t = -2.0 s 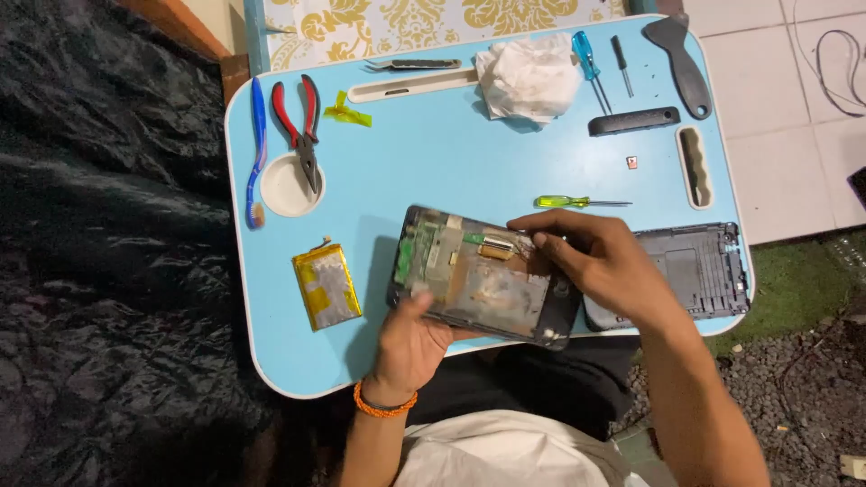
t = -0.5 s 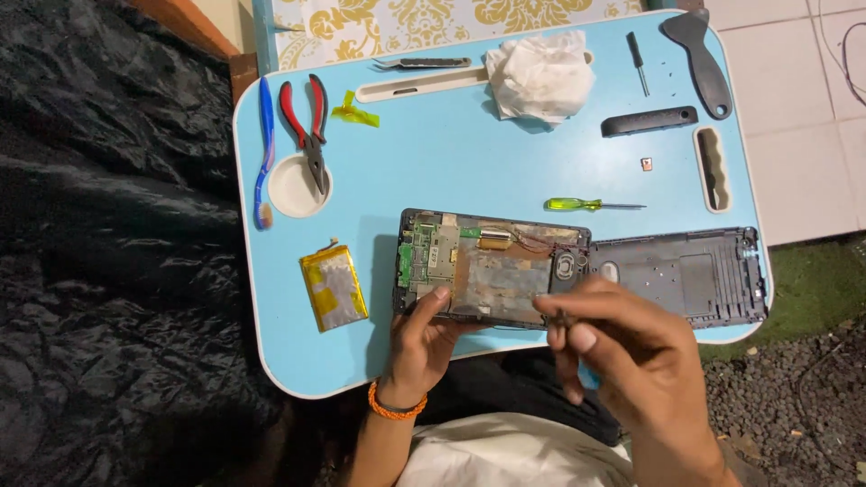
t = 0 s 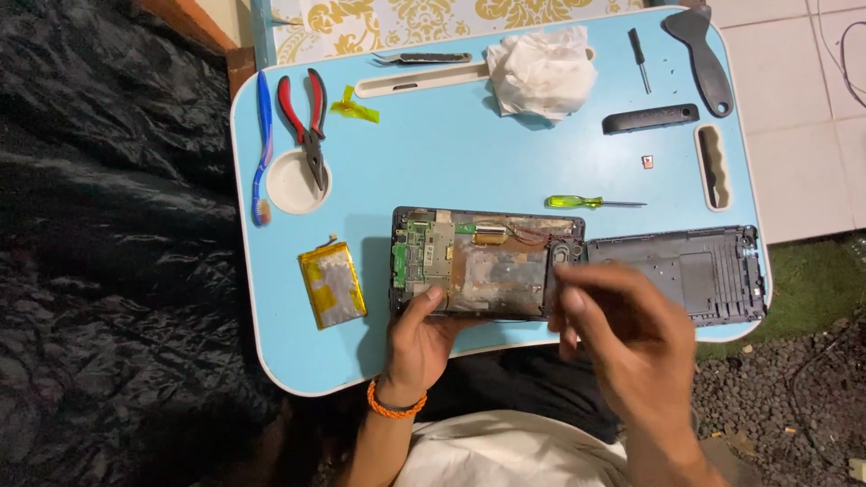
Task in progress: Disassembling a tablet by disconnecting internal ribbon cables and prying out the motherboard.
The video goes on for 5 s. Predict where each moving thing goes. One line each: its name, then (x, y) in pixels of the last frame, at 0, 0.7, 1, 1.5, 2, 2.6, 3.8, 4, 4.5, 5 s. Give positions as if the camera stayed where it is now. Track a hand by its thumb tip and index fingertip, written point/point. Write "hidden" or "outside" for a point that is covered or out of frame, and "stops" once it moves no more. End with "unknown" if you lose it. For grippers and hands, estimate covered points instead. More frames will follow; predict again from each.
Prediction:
blue-handled screwdriver: (561, 323) (535, 285) (530, 285) (530, 283) (580, 171) (626, 67) (623, 87) stops
left hand: (439, 294)/(427, 323) (438, 297)/(451, 298) (440, 291)/(453, 294) (445, 295)/(453, 316) (445, 297)/(444, 315) (446, 292)/(431, 323) (447, 289)/(457, 307) (444, 290)/(456, 303) (446, 294)/(456, 303) (443, 291)/(450, 308)
right hand: (566, 298)/(559, 276) (519, 260)/(502, 246) (511, 262)/(496, 248) (515, 254)/(501, 241) (650, 101)/(646, 92) (624, 56)/(623, 45) (501, 248)/(501, 238) (499, 250)/(497, 238) (503, 248)/(500, 233) (496, 253)/(492, 244)

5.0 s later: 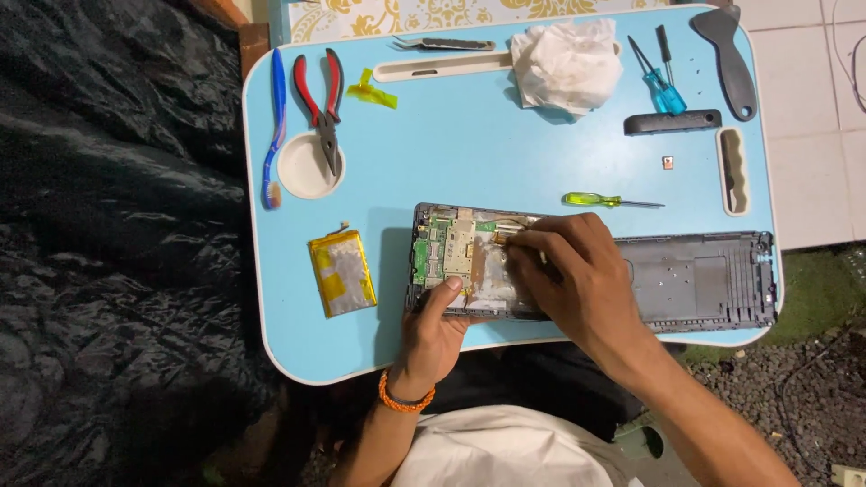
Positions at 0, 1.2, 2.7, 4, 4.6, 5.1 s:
right hand: (515, 248)/(512, 239) (508, 249)/(500, 245) (515, 238)/(519, 233) (526, 246)/(529, 235) (535, 239)/(528, 234) (531, 262)/(529, 258)

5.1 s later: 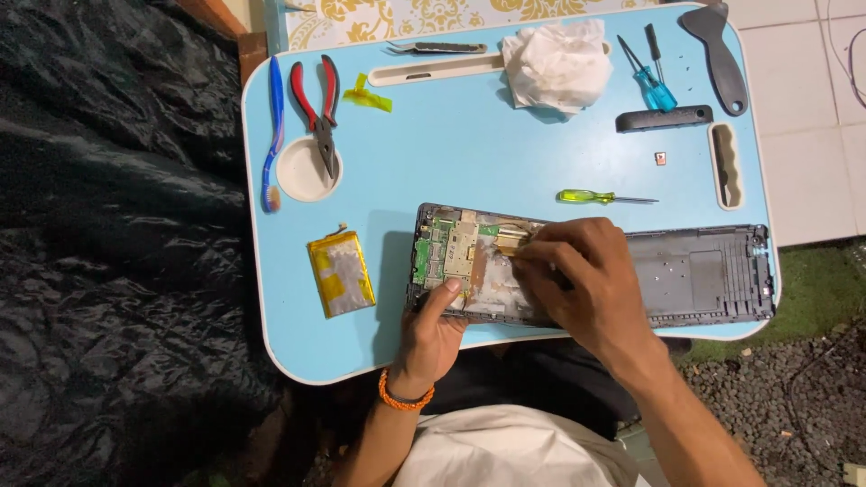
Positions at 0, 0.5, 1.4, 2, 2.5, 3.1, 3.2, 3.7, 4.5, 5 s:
opened tablet with exposed motherboard: (499, 266) (504, 269) (474, 247) (451, 228) (458, 231) (467, 232) (466, 232) (461, 231) (456, 231) (451, 231)
left hand: (452, 289)/(456, 299) (465, 310)/(460, 324) (458, 306)/(435, 237) (407, 263)/(447, 233) (411, 258)/(466, 233) (415, 257)/(497, 246) (416, 256)/(500, 247) (414, 254)/(480, 235) (406, 251)/(494, 231) (400, 256)/(487, 227)
right hand: (522, 258)/(519, 253) (543, 245)/(529, 229) (587, 272)/(582, 241) (529, 310)/(532, 290) (484, 334)/(475, 284) (477, 337)/(468, 295) (474, 335)/(468, 292) (465, 334)/(457, 292) (467, 326)/(460, 290) (469, 326)/(470, 318)

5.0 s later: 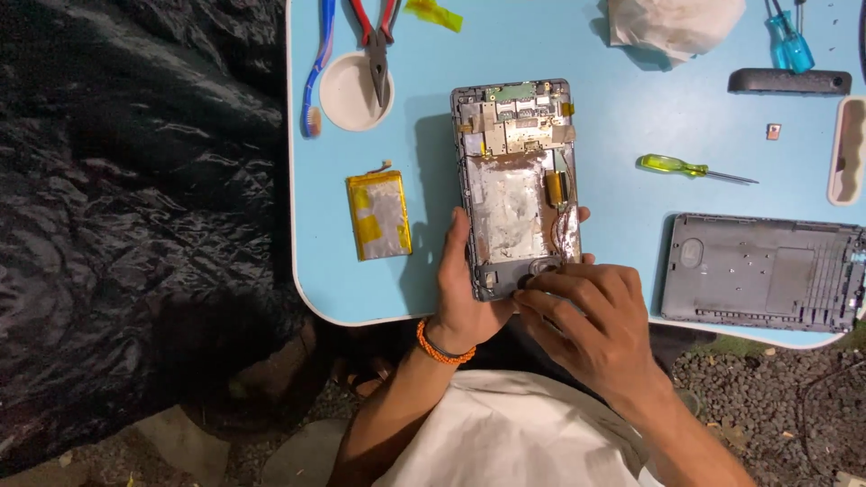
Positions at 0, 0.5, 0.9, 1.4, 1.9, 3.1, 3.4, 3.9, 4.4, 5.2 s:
opened tablet with exposed motherboard: (518, 191) (530, 194) stops
left hand: (456, 211)/(557, 192) (468, 212)/(544, 221) (474, 215)/(545, 241) (467, 211)/(557, 202) (469, 216)/(533, 232) (471, 220)/(526, 252) (475, 222)/(544, 243) (478, 224)/(503, 240) (473, 218)/(532, 217) (474, 218)/(518, 244)
right hand: (520, 300)/(525, 293) (512, 304)/(507, 262) (517, 308)/(518, 272) (535, 310)/(518, 255) (533, 302)/(524, 266) (531, 310)/(520, 270) (531, 304)/(522, 272) (509, 309)/(502, 266) (502, 312)/(494, 264) (516, 318)/(505, 269)

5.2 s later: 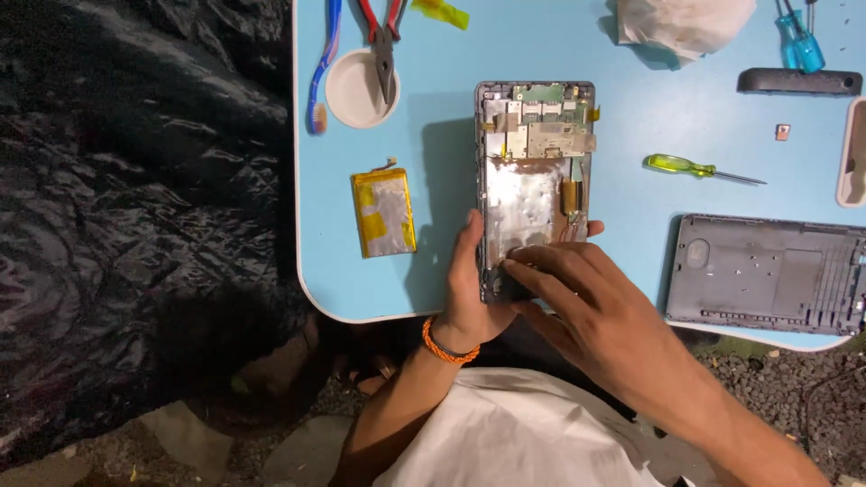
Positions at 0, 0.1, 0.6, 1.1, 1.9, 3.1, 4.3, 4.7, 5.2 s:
left hand: (476, 214)/(519, 239) (475, 212)/(586, 221) (472, 214)/(518, 256) (471, 213)/(546, 200) (470, 212)/(535, 192) (464, 209)/(526, 190) (467, 218)/(544, 188) (473, 228)/(539, 201) (484, 206)/(550, 188)
right hand: (518, 313)/(507, 263) (524, 310)/(508, 265) (523, 313)/(526, 284) (546, 309)/(535, 277) (552, 293)/(545, 279) (536, 308)/(542, 266) (566, 256)/(576, 252) (571, 250)/(586, 261) (586, 259)/(589, 267)

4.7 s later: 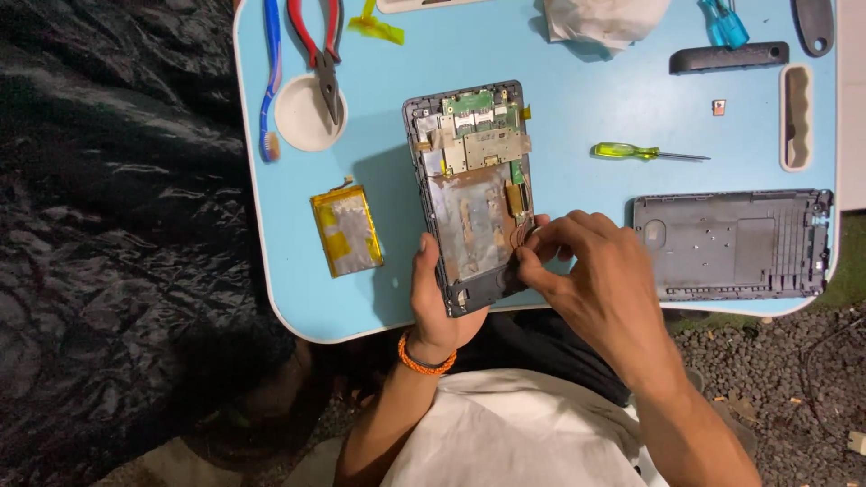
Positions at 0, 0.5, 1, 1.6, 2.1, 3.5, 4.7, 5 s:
left hand: (429, 238)/(492, 204) (432, 216)/(497, 191) (415, 222)/(470, 186) (423, 221)/(477, 186) (420, 219)/(470, 181) (424, 223)/(482, 206) (427, 227)/(506, 210) (429, 226)/(506, 213)
right hand: (527, 248)/(543, 258) (544, 256)/(547, 263) (534, 252)/(548, 228) (535, 262)/(530, 238) (534, 262)/(524, 258) (502, 304)/(500, 266) (500, 298)/(475, 269) (500, 300)/(476, 271)

